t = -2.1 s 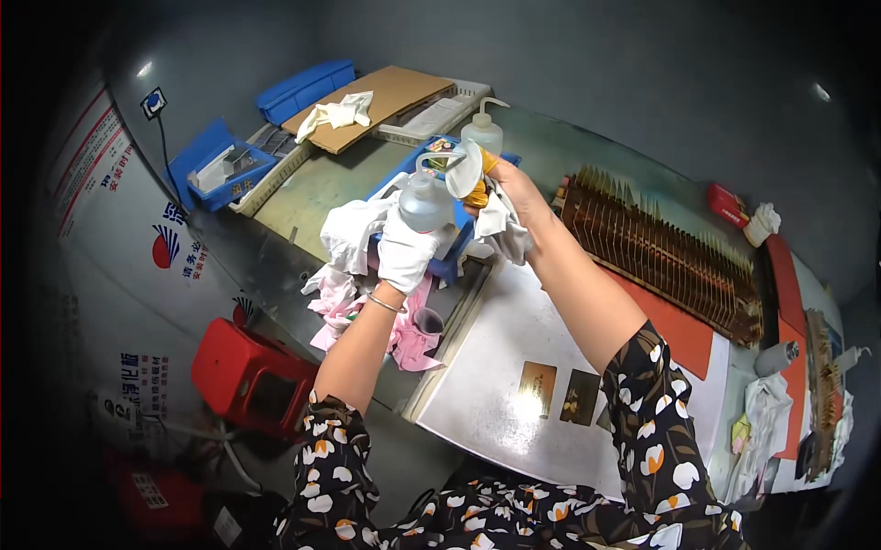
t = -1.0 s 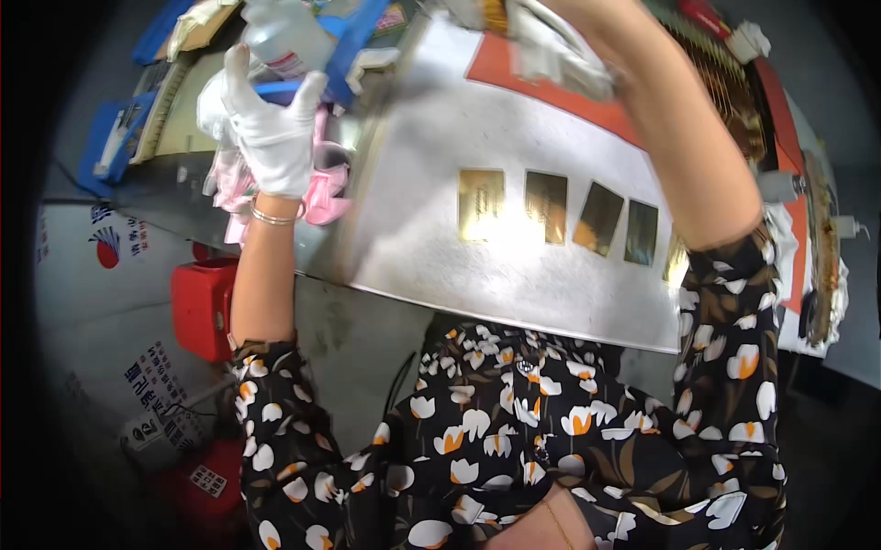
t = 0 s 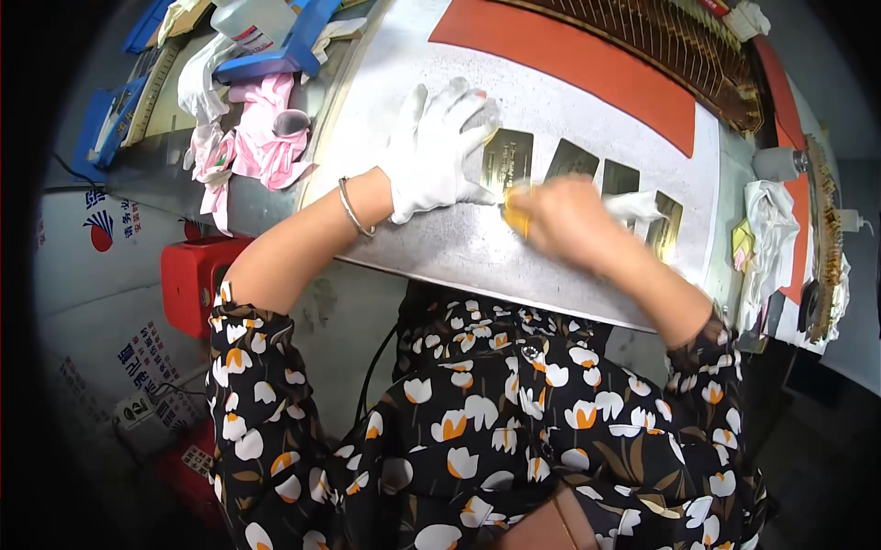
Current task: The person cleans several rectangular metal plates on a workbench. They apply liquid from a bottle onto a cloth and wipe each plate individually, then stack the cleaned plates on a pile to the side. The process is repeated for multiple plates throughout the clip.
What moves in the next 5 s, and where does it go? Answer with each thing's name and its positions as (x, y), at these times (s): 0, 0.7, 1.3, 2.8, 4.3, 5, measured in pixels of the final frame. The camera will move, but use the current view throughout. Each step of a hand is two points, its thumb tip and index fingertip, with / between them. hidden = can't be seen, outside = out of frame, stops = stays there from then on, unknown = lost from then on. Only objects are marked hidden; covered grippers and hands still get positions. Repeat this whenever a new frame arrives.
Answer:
white cloth wiping pad: (530, 213) (660, 327) (588, 189) (667, 326) stops
left hand: (485, 193)/(492, 119) (539, 110)/(535, 101) (486, 192)/(484, 106) (623, 140)/(593, 117) (703, 190)/(674, 161) (724, 212)/(691, 183)
right hand: (524, 215)/(524, 213) (672, 303)/(669, 300) (588, 181)/(590, 176) (682, 305)/(680, 299) (671, 306)/(671, 302) (668, 306)/(668, 306)

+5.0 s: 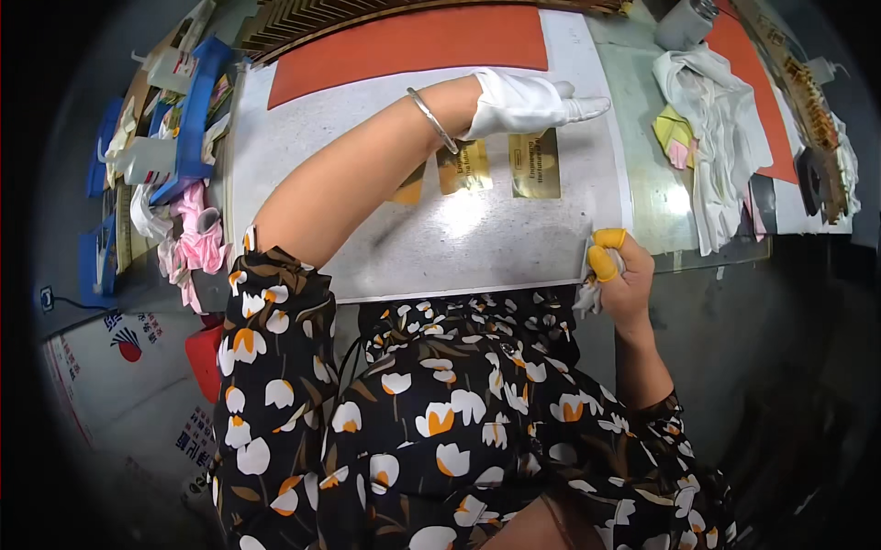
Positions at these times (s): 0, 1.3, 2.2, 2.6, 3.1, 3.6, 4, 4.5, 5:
white cloth wiping pad: (588, 279) (467, 170) (589, 214) (628, 264) (629, 265) (648, 253) (593, 243) (281, 164) (168, 105)
left hand: (606, 111)/(573, 98) (452, 192)/(431, 116) (409, 216)/(416, 125) (475, 119)/(472, 99) (613, 112)/(579, 100) (633, 181)/(604, 123) (573, 316)/(557, 285) (330, 205)/(283, 146) (170, 159)/(135, 172)
right hand: (588, 250)/(590, 250) (475, 161)/(469, 154) (572, 199)/(582, 193) (626, 232)/(626, 232) (631, 235)/(628, 235) (679, 227)/(664, 220) (630, 208)/(602, 191) (277, 170)/(273, 132) (147, 85)/(141, 90)

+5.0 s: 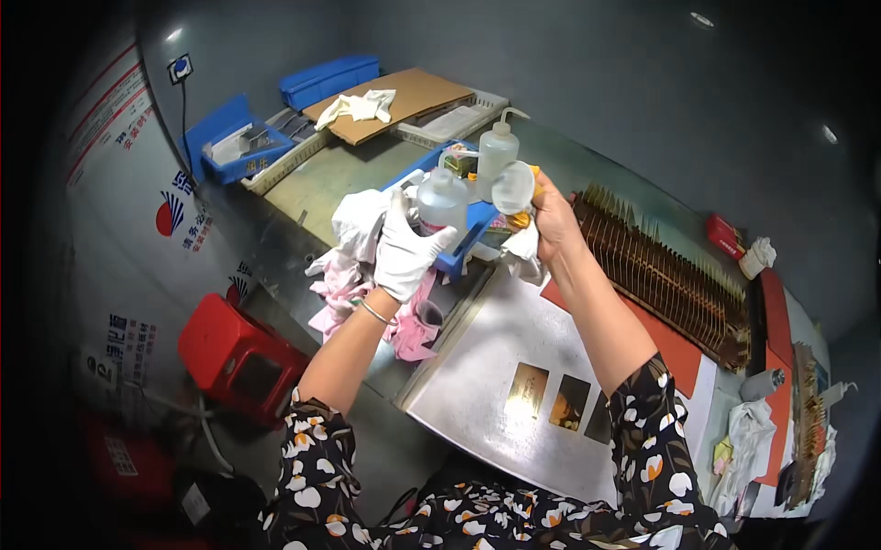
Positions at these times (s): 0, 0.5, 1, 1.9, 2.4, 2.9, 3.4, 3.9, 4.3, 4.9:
translucent squeeze bottle with red label: (440, 203) (441, 203) (438, 204) (453, 216) stops
white cloth wiping pad: (516, 213) (491, 192) (494, 188) (676, 418) (746, 466) (716, 482) (750, 503) (655, 429) (653, 429) (647, 450)
left hand: (454, 235)/(405, 187) (458, 228)/(429, 201) (455, 227)/(429, 201) (512, 267)/(493, 216) (735, 440)/(748, 437) (727, 440)/(737, 443) (702, 419)/(720, 382) (631, 456)/(649, 409) (632, 451)/(654, 402) (634, 455)/(658, 406)
right hand: (521, 174)/(511, 166) (499, 159)/(488, 146) (499, 151)/(486, 140) (695, 382)/(680, 377) (742, 458)/(747, 460) (720, 473)/(719, 475) (760, 489)/(761, 488) (662, 418)/(666, 418) (658, 415)/(663, 417) (646, 438)/(655, 444)

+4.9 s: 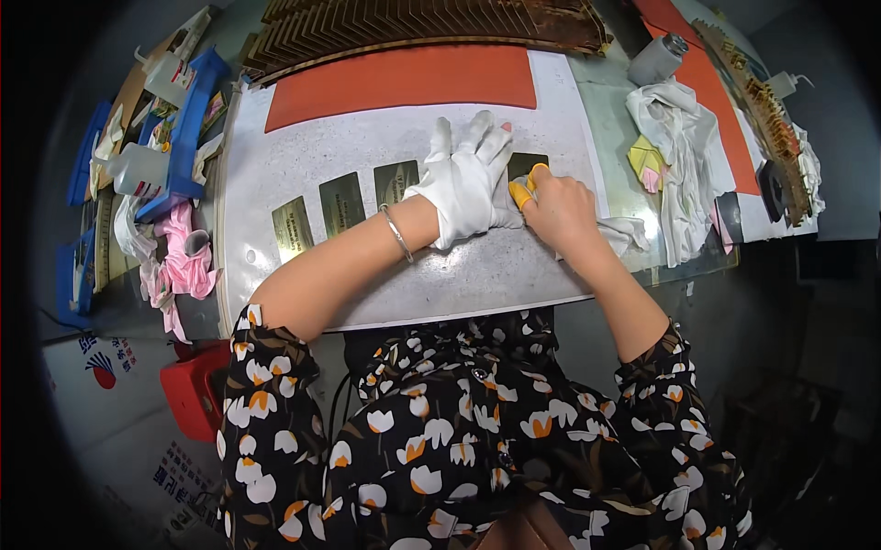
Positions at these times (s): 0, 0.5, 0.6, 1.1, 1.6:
white cloth wiping pad: (531, 203) (537, 233) (538, 235) (518, 235) (459, 162)
left hand: (513, 218)/(504, 141) (504, 234)/(503, 141) (502, 236)/(503, 142) (441, 228)/(422, 142) (453, 216)/(421, 143)
right hand: (517, 189)/(540, 190) (519, 219)/(544, 222) (519, 223)/(544, 226) (510, 223)/(533, 217) (456, 148)/(470, 146)

